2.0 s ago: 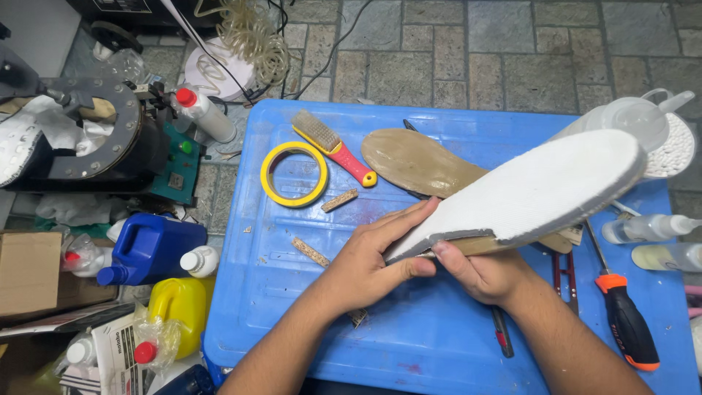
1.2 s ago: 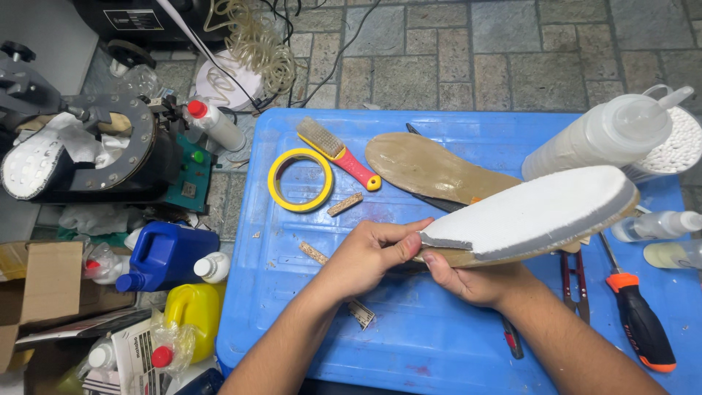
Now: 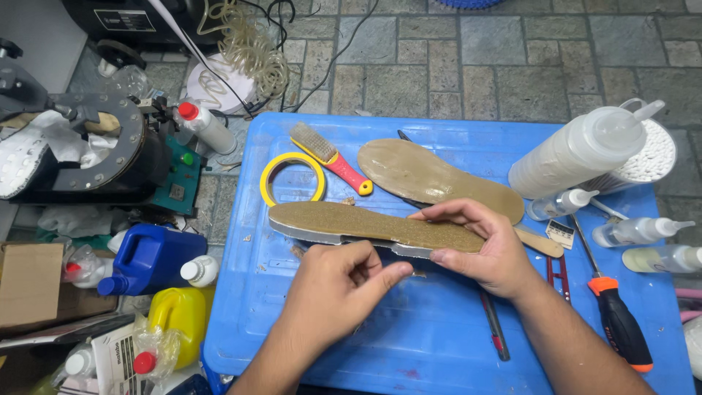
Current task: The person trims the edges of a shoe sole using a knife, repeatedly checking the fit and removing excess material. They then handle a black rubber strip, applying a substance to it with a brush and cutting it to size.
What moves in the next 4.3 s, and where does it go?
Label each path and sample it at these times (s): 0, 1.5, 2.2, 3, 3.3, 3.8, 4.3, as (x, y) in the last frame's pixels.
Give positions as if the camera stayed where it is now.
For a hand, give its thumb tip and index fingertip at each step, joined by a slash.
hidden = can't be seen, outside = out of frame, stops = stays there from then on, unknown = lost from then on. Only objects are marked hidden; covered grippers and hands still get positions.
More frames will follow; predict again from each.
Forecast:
layered white, grey and tan shoe sole: (373, 228) (429, 233) (425, 233) (367, 250) (374, 244) (366, 232) (363, 228)
grey craft knife with red slider: (491, 320) (491, 320) (491, 320) (524, 322) (558, 310) (528, 217) (531, 230)
left hand: (396, 278)/(371, 283) (409, 241)/(407, 233) (415, 264)/(417, 221) (381, 253)/(398, 245) (412, 266)/(414, 243) (400, 261)/(410, 233) (399, 254)/(403, 230)
right hand: (435, 257)/(429, 215) (423, 258)/(450, 200) (433, 252)/(449, 190) (526, 332)/(509, 303) (544, 326)/(549, 297) (496, 224)/(497, 213) (479, 241)/(490, 224)

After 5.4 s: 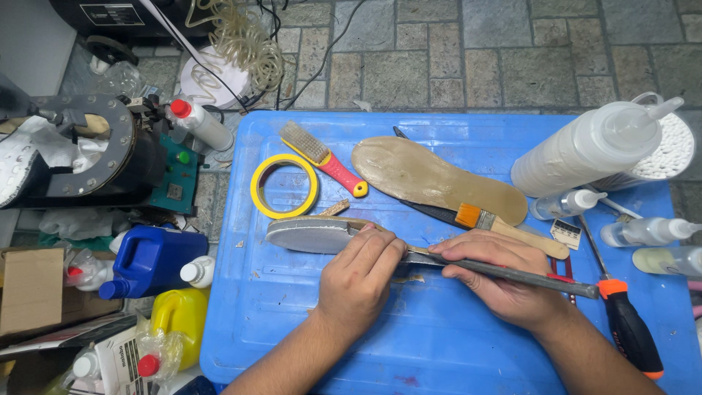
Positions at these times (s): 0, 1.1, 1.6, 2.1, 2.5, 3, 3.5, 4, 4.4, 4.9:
layered white, grey and tan shoe sole: (356, 237) (355, 235) (355, 235) (356, 235) (356, 234) (356, 234) (359, 237) (362, 243) (361, 262) (366, 272)
grey craft knife with red slider: (510, 274) (534, 257) (514, 262) (495, 275) (504, 277) (514, 261) (529, 268) (528, 278) (495, 301) (494, 302)
left hand: (396, 260)/(401, 246) (413, 259)/(403, 237) (402, 260)/(402, 245) (399, 259)/(401, 247) (395, 258)/(400, 248) (394, 259)/(400, 251) (390, 265)/(403, 243) (367, 262)/(371, 235) (375, 267)/(371, 247) (387, 274)/(378, 268)
right hand: (446, 273)/(445, 254) (472, 259)/(469, 244) (447, 263)/(446, 248) (432, 272)/(435, 253) (442, 275)/(443, 257) (458, 266)/(452, 251) (468, 263)/(467, 251) (458, 265)/(458, 250) (435, 293)/(433, 271) (444, 298)/(437, 283)

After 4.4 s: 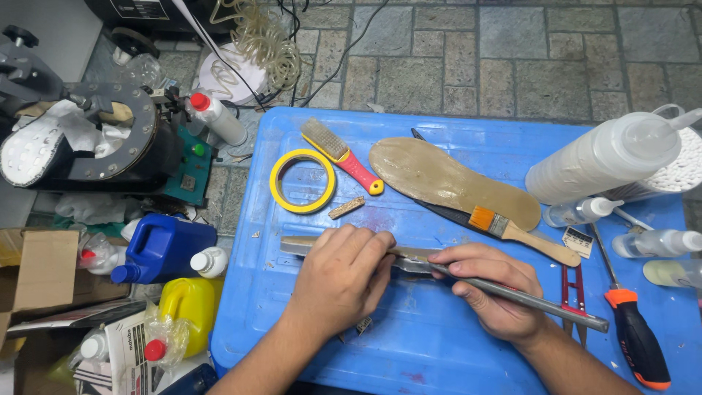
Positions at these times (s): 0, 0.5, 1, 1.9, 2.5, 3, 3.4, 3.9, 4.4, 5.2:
layered white, grey and tan shoe sole: (378, 256) (382, 267) (382, 266) (381, 266) (382, 266) (383, 265) (383, 264) (391, 262) (395, 260) (391, 251)
grey craft knife with red slider: (516, 296) (513, 299) (500, 306) (484, 308) (473, 314) (497, 312) (486, 313) (536, 270) (563, 266) (550, 268)
left hand: (392, 262)/(389, 241) (403, 270)/(394, 263) (404, 260)/(395, 257) (405, 260)/(392, 261) (404, 258)/(392, 261) (404, 257)/(392, 260) (404, 258)/(392, 261) (409, 277)/(395, 261) (433, 292)/(441, 251) (430, 254)/(425, 252)
right hand: (451, 289)/(451, 267) (460, 295)/(453, 281) (438, 303)/(440, 281) (427, 304)/(432, 284) (419, 308)/(419, 285) (435, 302)/(442, 282) (428, 306)/(430, 281) (483, 280)/(477, 267) (523, 270)/(509, 246) (490, 274)/(490, 257)

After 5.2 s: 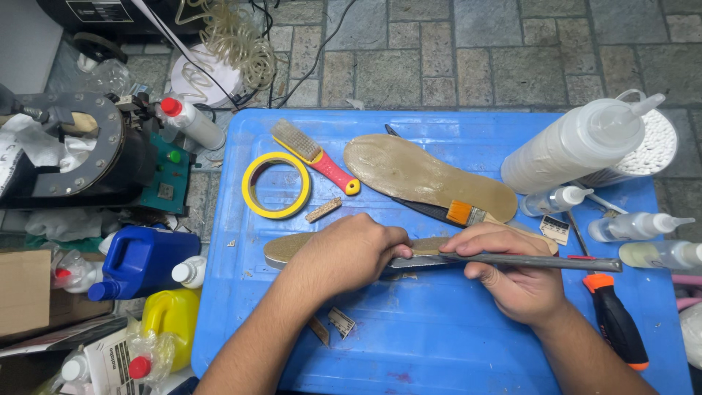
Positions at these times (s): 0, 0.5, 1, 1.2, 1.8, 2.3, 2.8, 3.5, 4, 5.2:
layered white, grey and tan shoe sole: (367, 252) (366, 255) (362, 255) (362, 256) (363, 247) (359, 246) (360, 245) (362, 243) (364, 240) (431, 285)
grey craft knife with red slider: (521, 261) (516, 267) (515, 294) (520, 301) (501, 300) (472, 288) (466, 289) (467, 289) (464, 282) (520, 324)
left hand: (406, 252)/(402, 250) (408, 258)/(397, 258) (400, 264)/(389, 262) (401, 262)/(393, 258) (393, 268)/(397, 260) (397, 269)/(395, 258) (399, 273)/(399, 263) (395, 274)/(398, 261) (399, 273)/(402, 255) (421, 326)/(435, 249)
right hand: (464, 271)/(463, 253) (456, 277)/(455, 259) (506, 304)/(521, 276) (527, 315)/(525, 293) (517, 331)/(487, 286) (487, 309)/(442, 267) (499, 318)/(453, 275) (504, 317)/(453, 274) (498, 311)/(449, 266) (424, 319)/(431, 249)

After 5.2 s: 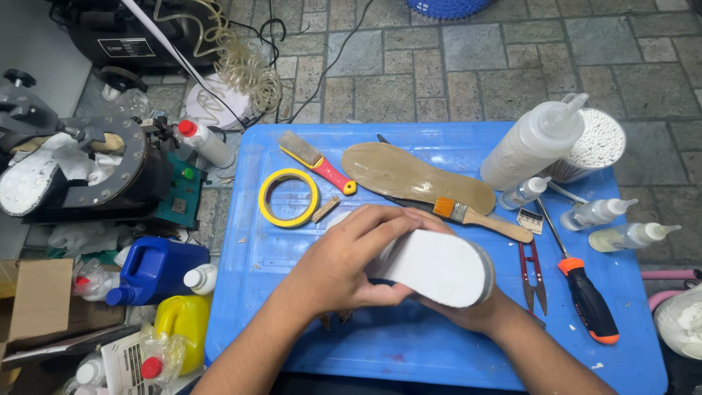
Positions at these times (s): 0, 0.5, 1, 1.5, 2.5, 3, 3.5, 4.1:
layered white, grey and tan shoe sole: (415, 259) (408, 225) (414, 227) (415, 223) (397, 230) (372, 247) (407, 242) (391, 228)
left hand: (406, 294)/(414, 222) (399, 249)/(392, 187) (424, 261)/(399, 215) (418, 265)/(393, 214) (415, 255)/(388, 221) (378, 212)/(374, 184) (382, 262)/(375, 240) (363, 233)/(362, 215)
right hand: (412, 294)/(416, 230) (408, 261)/(401, 213) (419, 211)/(406, 203) (414, 195)/(417, 188) (395, 194)/(389, 204) (401, 256)/(390, 217) (404, 260)/(396, 232) (403, 258)/(419, 221)

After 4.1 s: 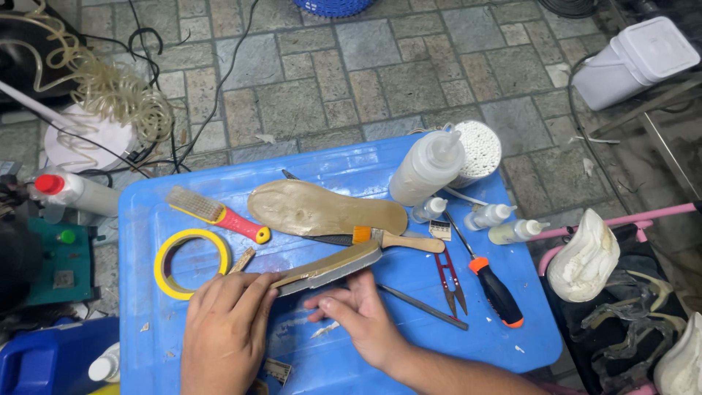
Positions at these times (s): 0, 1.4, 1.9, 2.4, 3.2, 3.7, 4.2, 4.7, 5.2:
layered white, grey and tan shoe sole: (307, 276) (244, 319) (294, 330) (300, 327) (294, 323) (287, 303) (269, 284) stops
grey craft knife with red slider: (421, 306) (421, 306) hidden hidden hidden (399, 301) (400, 296) (384, 247) (356, 239)
left hand: (275, 295)/(271, 274) (257, 305)/(151, 273) (303, 303)/(267, 229) (301, 313)/(275, 238) (305, 323)/(282, 250) (296, 315)/(282, 260) (286, 293)/(274, 274) (289, 291)/(273, 291) (288, 289)/(270, 293)
right hand: (327, 302)/(338, 256) (263, 326)/(262, 308) (306, 315)/(312, 327) (312, 309)/(311, 313) (306, 343)/(315, 324) (392, 312)/(395, 292) (411, 276)/(396, 264) (362, 256)/(347, 245) (325, 267)/(321, 253)

